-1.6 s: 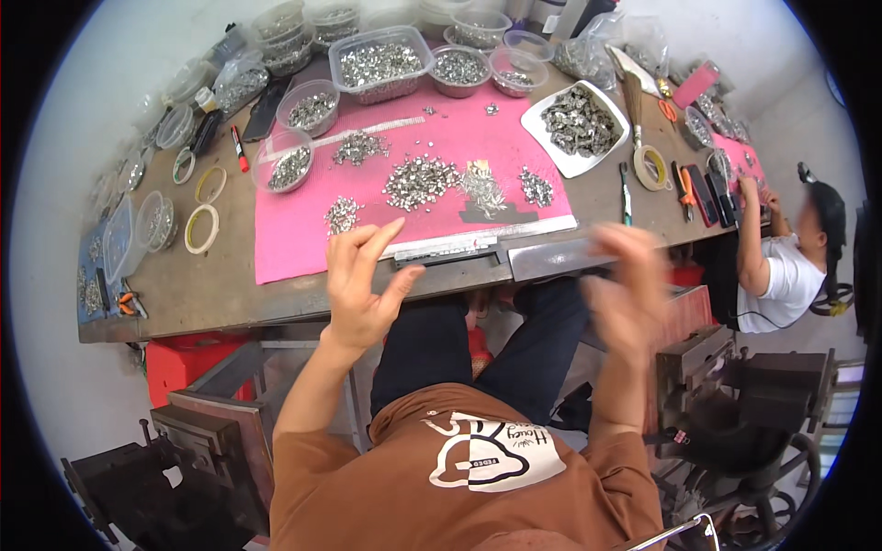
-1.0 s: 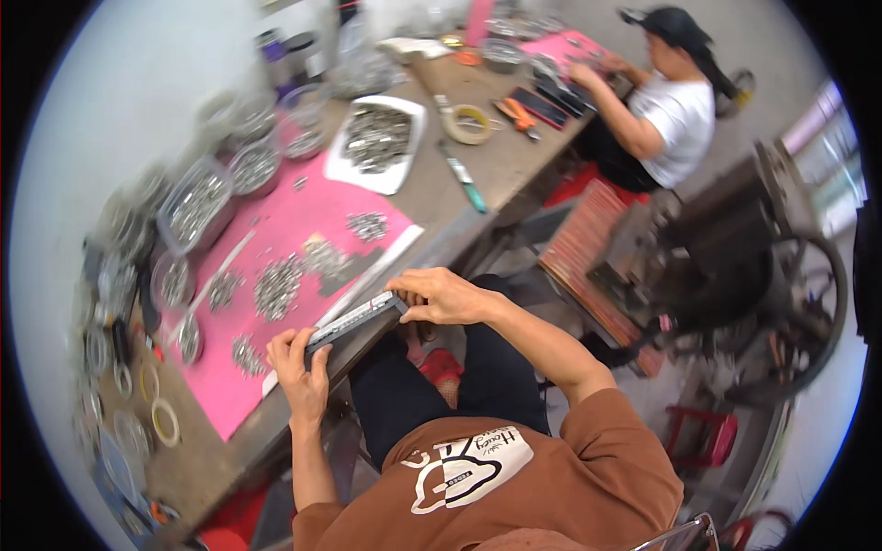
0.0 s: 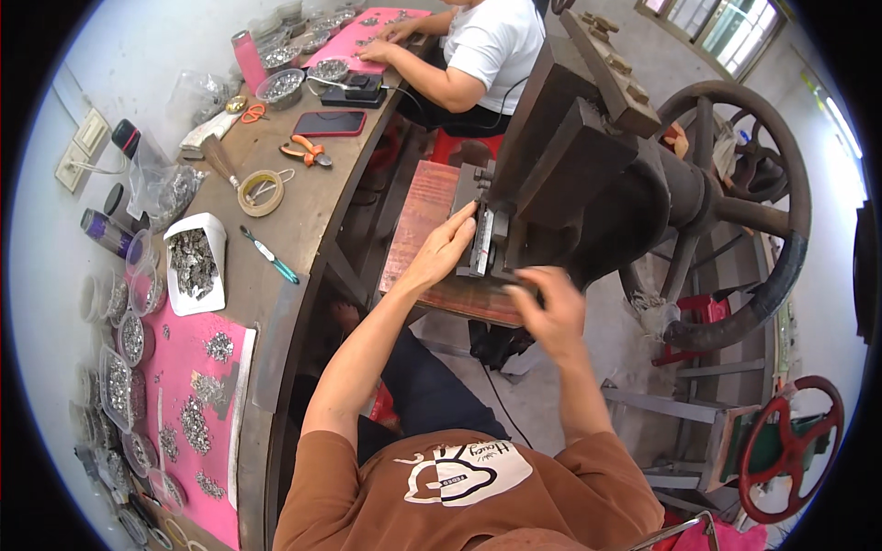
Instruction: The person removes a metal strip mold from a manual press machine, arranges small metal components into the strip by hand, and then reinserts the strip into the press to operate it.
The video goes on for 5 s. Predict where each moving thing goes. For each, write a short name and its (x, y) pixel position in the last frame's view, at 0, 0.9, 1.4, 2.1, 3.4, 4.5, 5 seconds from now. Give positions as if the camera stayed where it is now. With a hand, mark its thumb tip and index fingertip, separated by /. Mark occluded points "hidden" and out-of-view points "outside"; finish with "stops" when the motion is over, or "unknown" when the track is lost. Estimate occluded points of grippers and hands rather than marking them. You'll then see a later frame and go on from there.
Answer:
hinged metal strip mold: (484, 240) (497, 230) (494, 228) (490, 226) (272, 408) (253, 439) (245, 436)
dark iron press handwheel: (714, 214) (718, 221) (715, 224) (711, 215) (602, 393) stops
left hand: (473, 225)/(472, 202) (512, 274)/(496, 208) unknown
right hand: (510, 289)/(525, 273) (796, 187)/(792, 201) (760, 283)/(770, 282) (796, 220)/(826, 204) (272, 400)/(248, 394) (265, 413)/(241, 395) (256, 402)/(246, 404)

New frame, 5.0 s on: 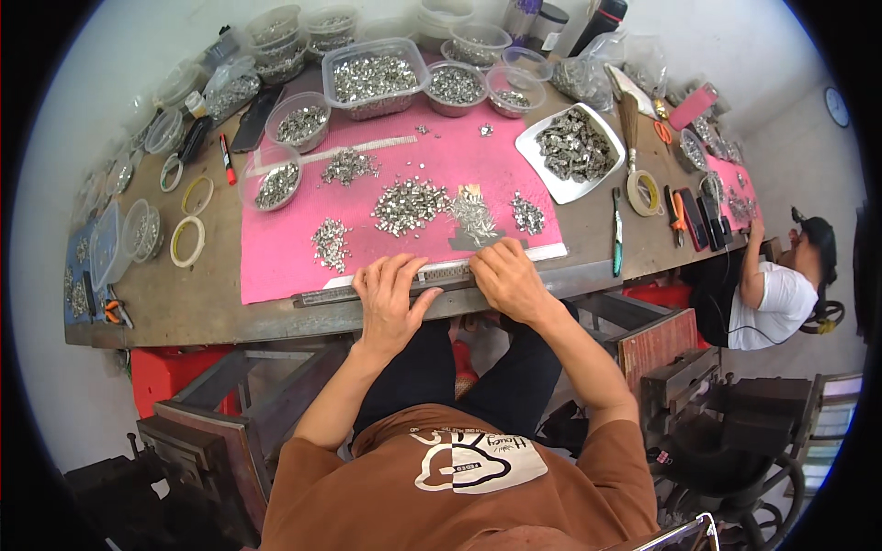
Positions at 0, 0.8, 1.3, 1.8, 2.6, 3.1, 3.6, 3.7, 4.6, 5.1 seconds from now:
hinged metal strip mold: (438, 275) (436, 278) (436, 277) (392, 285) (392, 285) (392, 285) (457, 277) (457, 279) (428, 280) (409, 280)
left hand: (435, 290)/(423, 258) (437, 294)/(425, 269) (437, 293)/(425, 269) (472, 259)/(477, 245) (510, 229)/(507, 223) (504, 227)/(505, 224) (451, 264)/(451, 258) (451, 273)/(450, 266) (463, 272)/(457, 251) (414, 297)/(400, 271)
right hand: (480, 272)/(474, 263) (472, 188)/(472, 184) (466, 189)/(470, 185) (530, 233)/(534, 230) (528, 251)/(531, 246) (528, 253)/(532, 249) (496, 266)/(500, 260) (480, 272)/(484, 266) (528, 238)/(527, 230) (438, 241)/(428, 230)

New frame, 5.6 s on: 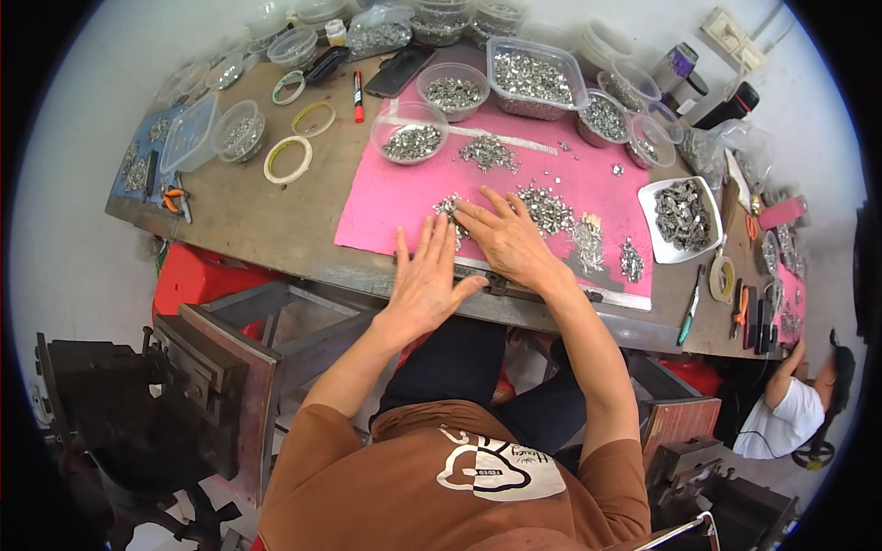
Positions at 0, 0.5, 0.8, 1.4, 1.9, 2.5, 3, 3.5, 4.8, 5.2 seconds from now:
small pile of silver metal pieces: (449, 218) (458, 219) (462, 221) (474, 223) (475, 225) (476, 223) (465, 222) (453, 221) hidden (459, 211)
left hand: (482, 281)/(445, 223) (461, 243)/(454, 205) (458, 225)/(456, 218) (476, 215)/(476, 209) (477, 217)/(476, 211) (476, 213)/(475, 206) (477, 211)/(474, 206) (529, 286)/(530, 279) (477, 217)/(471, 210) (478, 242)/(473, 237)
right hand: (479, 234)/(460, 211) (522, 241)/(509, 222) (496, 220)/(498, 214) (512, 226)/(509, 219) (515, 228)/(515, 222) (503, 227)/(510, 223) (555, 262)/(558, 261) (552, 262)/(555, 258) (542, 282)/(541, 273) (490, 221)/(497, 214)

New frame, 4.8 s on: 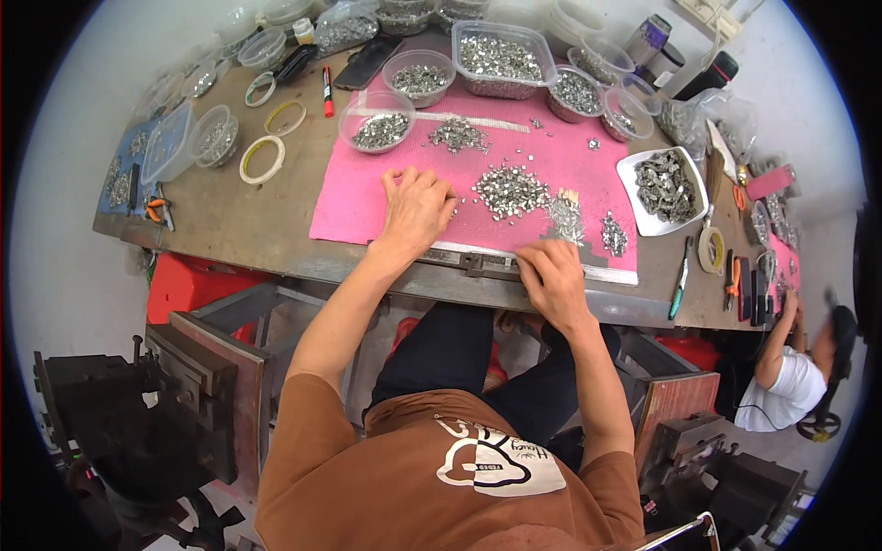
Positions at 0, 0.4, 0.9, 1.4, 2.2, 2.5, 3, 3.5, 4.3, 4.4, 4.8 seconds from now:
hinged metal strip mold: (485, 266) (486, 266) (486, 266) (486, 266) (494, 266) (529, 269) (522, 270) (485, 267) stops
left hand: (453, 200)/(446, 194) (455, 225)/(450, 221) (456, 235)/(458, 229) (446, 228)/(448, 222) (483, 242)/(479, 237) (521, 266)/(519, 260) (517, 266)/(519, 259) (434, 243)/(444, 168) (470, 213)/(479, 161) (473, 201)/(480, 157) (447, 236)/(454, 166)
right hand: (523, 261)/(521, 253) (467, 204)/(473, 197) (475, 199)/(475, 194) (463, 203)/(470, 197) (529, 271)/(534, 265) (555, 263)/(558, 258) (554, 263)/(557, 257) (502, 229)/(504, 222) (479, 226)/(481, 214) (480, 224)/(482, 214) (473, 224)/(475, 216)

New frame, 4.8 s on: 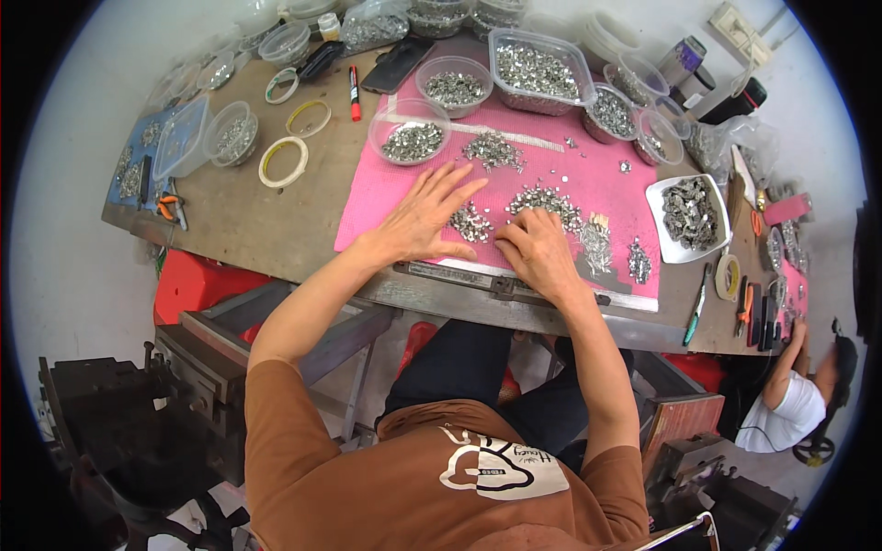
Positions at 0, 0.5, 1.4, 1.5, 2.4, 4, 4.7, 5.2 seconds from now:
left hand: (474, 253)/(486, 183) (509, 221)/(518, 174) (470, 218)/(477, 201) (478, 215)/(485, 200) (509, 261)/(494, 213) (452, 229)/(450, 222) (465, 234)/(462, 225) (449, 233)/(445, 229)
right hand: (501, 242)/(504, 234) (515, 232)/(517, 224) (481, 227)/(491, 214) (483, 225)/(490, 211) (511, 233)/(513, 224) (509, 235)/(506, 229) (511, 239)/(509, 235) (566, 274)/(570, 270)

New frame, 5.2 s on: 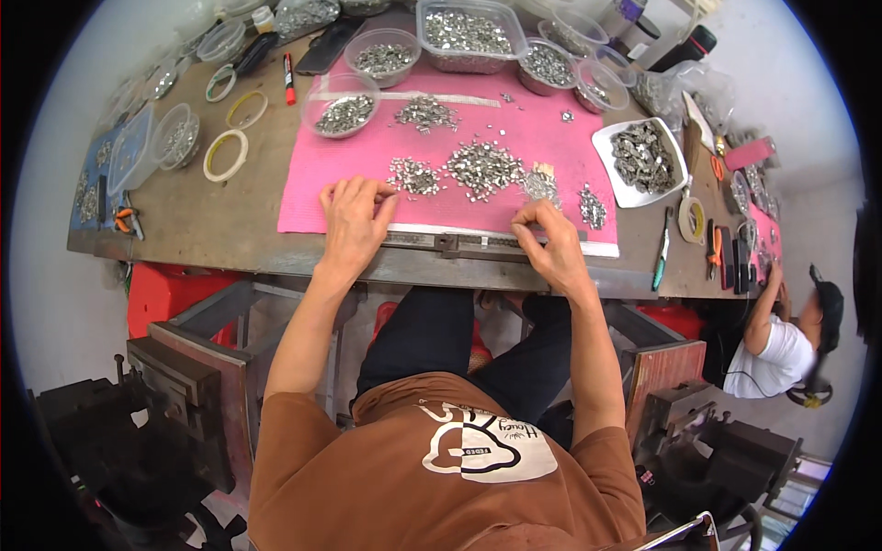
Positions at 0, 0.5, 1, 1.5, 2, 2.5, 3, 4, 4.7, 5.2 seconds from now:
hinged metal strip mold: (463, 247) (466, 246) (464, 246) (464, 246) (464, 246) (463, 246) (445, 243) (488, 248) (469, 246) (469, 246)
left hand: (393, 201)/(389, 196) (392, 198)/(388, 193) (393, 194)/(392, 190) (393, 196)/(390, 192) (393, 195)/(387, 191) (416, 201)/(415, 196) (514, 246)/(514, 239) (483, 229)/(478, 192) (467, 203)/(462, 195) (461, 198)/(456, 193)
right hand: (517, 228)/(521, 223) (520, 250)/(521, 245) (452, 188)/(452, 182) (490, 201)/(494, 197) (504, 213)/(504, 208) (522, 250)/(528, 244) (547, 243)/(550, 236) (546, 244)/(548, 239) (507, 206)/(506, 197) (504, 207)/(505, 199)

